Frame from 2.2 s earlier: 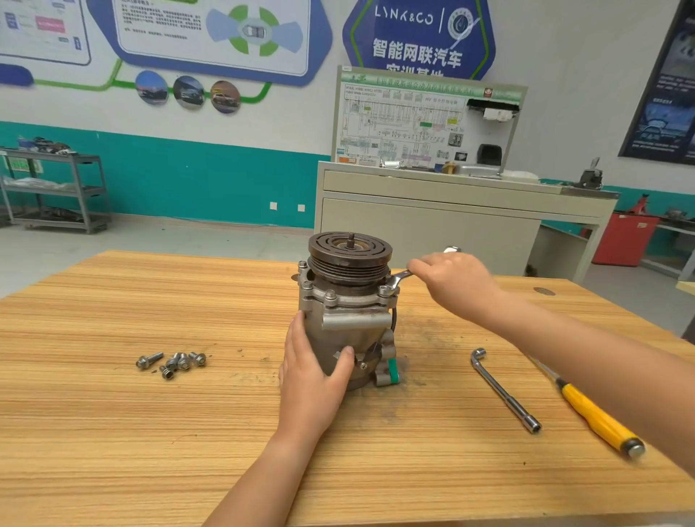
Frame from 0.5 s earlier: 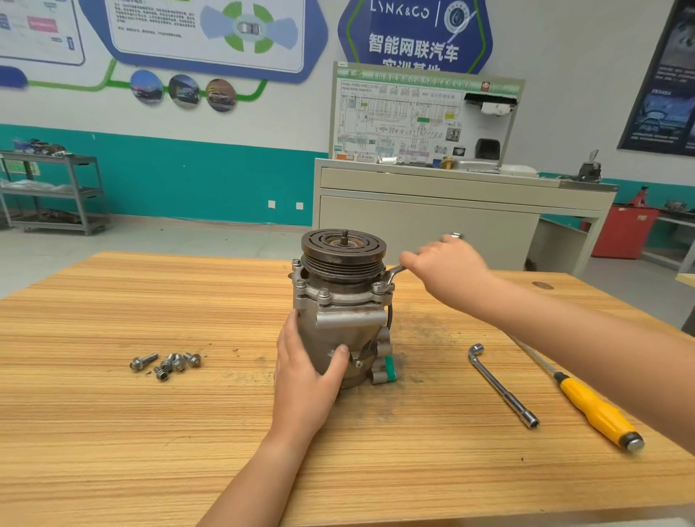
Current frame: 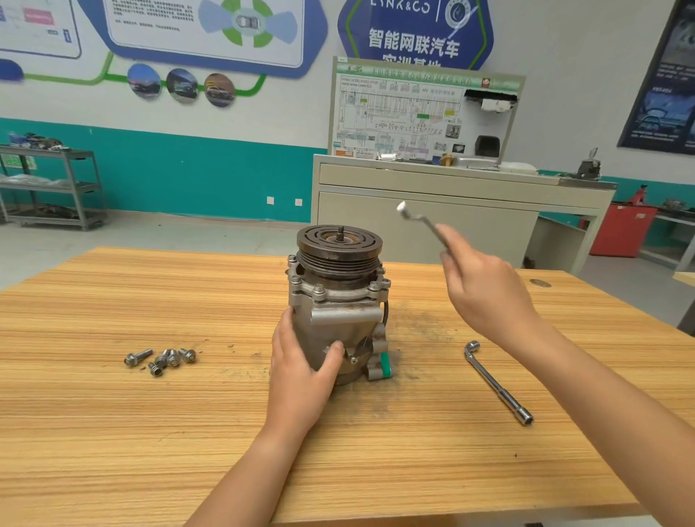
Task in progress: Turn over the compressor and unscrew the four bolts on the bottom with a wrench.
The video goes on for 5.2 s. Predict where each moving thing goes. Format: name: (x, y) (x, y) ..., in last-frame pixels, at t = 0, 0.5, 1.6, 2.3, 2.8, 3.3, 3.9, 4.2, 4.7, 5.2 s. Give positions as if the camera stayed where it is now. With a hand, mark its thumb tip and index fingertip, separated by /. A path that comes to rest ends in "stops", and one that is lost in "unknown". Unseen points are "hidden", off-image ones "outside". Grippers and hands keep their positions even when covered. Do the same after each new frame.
silver offset ring wrench: (446, 244) (448, 302) (440, 250) (444, 298) (395, 259) (454, 302) (456, 284) (401, 261) (441, 288) (442, 310)
right hand: (439, 251)/(432, 220) (440, 300)/(404, 255) (439, 262)/(430, 236) (433, 299)/(401, 256) (405, 257)/(389, 253) (436, 294)/(409, 257) (444, 275)/(411, 261) (412, 257)/(396, 255) (444, 294)/(422, 247) (430, 310)/(396, 259)

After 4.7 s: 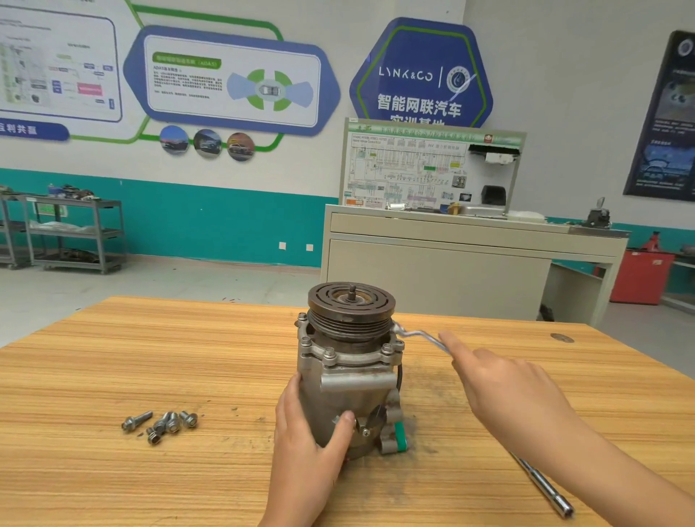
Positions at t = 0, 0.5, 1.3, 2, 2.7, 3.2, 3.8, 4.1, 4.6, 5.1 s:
silver offset ring wrench: (458, 354) (462, 380) (474, 356) (416, 320) (462, 356) (472, 348) (411, 314) (467, 334) (462, 372) (418, 322)
right hand: (461, 361)/(436, 309) (448, 381)/(409, 322) (466, 353)/(407, 310) (428, 317)/(415, 317) (463, 359)/(428, 311) (449, 344)/(411, 320) (417, 307)/(400, 293) (460, 336)/(433, 297) (449, 372)/(414, 317) (426, 322)/(415, 318)

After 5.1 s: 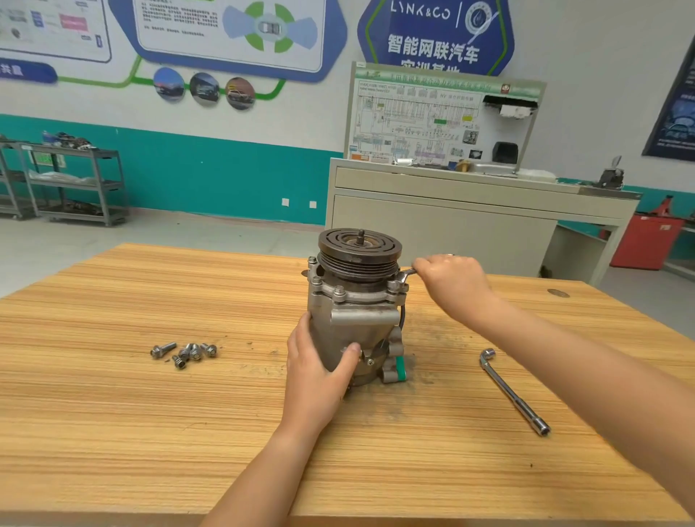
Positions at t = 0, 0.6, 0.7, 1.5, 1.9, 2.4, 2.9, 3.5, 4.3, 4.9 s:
silver offset ring wrench: (424, 268) (471, 310) (475, 305) (472, 302) (473, 296) (437, 266) (465, 262) (458, 312) (419, 256) (469, 309)
right hand: (431, 268)/(421, 265) (460, 305)/(426, 264) (470, 300)/(426, 257) (457, 294)/(428, 269) (449, 290)/(435, 283) (449, 264)/(427, 258) (455, 269)/(445, 247) (450, 314)/(430, 266) (424, 251)/(417, 246) (470, 304)/(430, 254)

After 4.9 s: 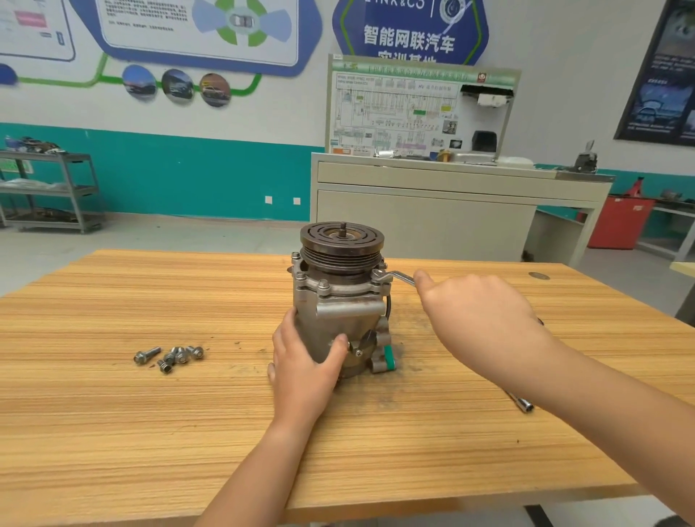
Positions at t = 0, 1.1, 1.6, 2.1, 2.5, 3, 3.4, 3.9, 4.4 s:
silver offset ring wrench: (451, 294) (394, 251) (451, 290) (435, 297) (419, 255) (435, 228) (452, 289) (455, 271) (422, 226)
right hand: (452, 289)/(411, 242) (406, 249)/(391, 247) (440, 286)/(416, 249) (418, 294)/(397, 250) (425, 244)/(406, 244) (426, 242)/(420, 227) (440, 284)/(411, 265) (443, 266)/(423, 259) (413, 239)/(405, 214)

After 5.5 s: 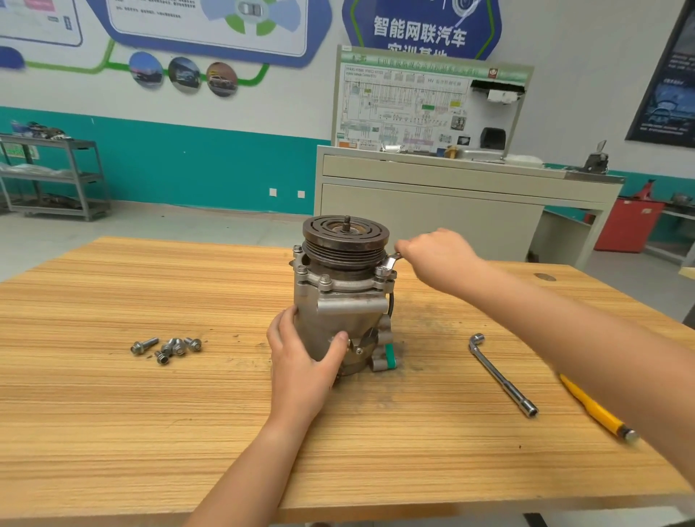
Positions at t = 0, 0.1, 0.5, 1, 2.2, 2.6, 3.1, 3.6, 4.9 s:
silver offset ring wrench: (409, 251) (400, 250) (454, 256) (453, 288) (461, 285) (452, 291) (400, 247) (459, 279) (461, 277)
right hand: (420, 246)/(403, 246) (411, 250)/(396, 245) (452, 265)/(431, 226) (432, 284)/(402, 256) (445, 274)/(422, 270) (439, 288)/(419, 258) (406, 245)/(398, 244) (444, 274)/(427, 239) (449, 275)/(402, 240)

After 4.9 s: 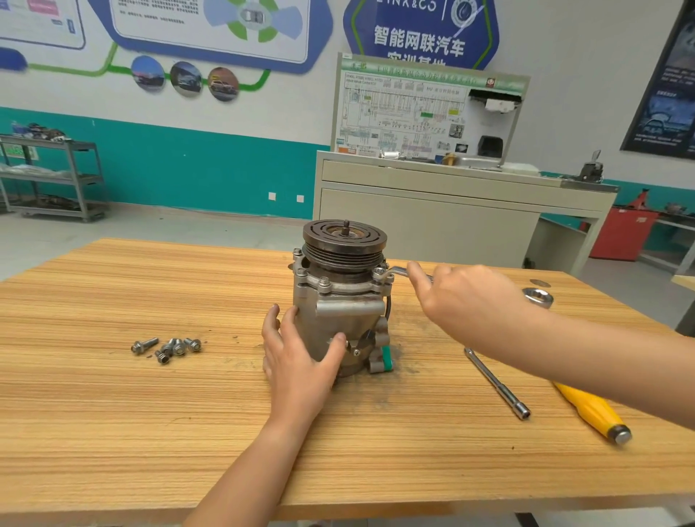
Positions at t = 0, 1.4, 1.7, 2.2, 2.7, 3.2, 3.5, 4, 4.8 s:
silver offset ring wrench: (456, 281) (452, 282) (456, 290) (428, 259) (446, 236) (448, 289) (458, 280) (425, 256) (464, 291)
right hand: (445, 279)/(400, 244) (436, 280)/(423, 263) (438, 286)/(414, 269) (436, 253)/(426, 259) (438, 236)/(432, 236) (432, 291)/(411, 274) (442, 280)/(421, 263) (430, 249)/(412, 246) (446, 283)/(425, 252)

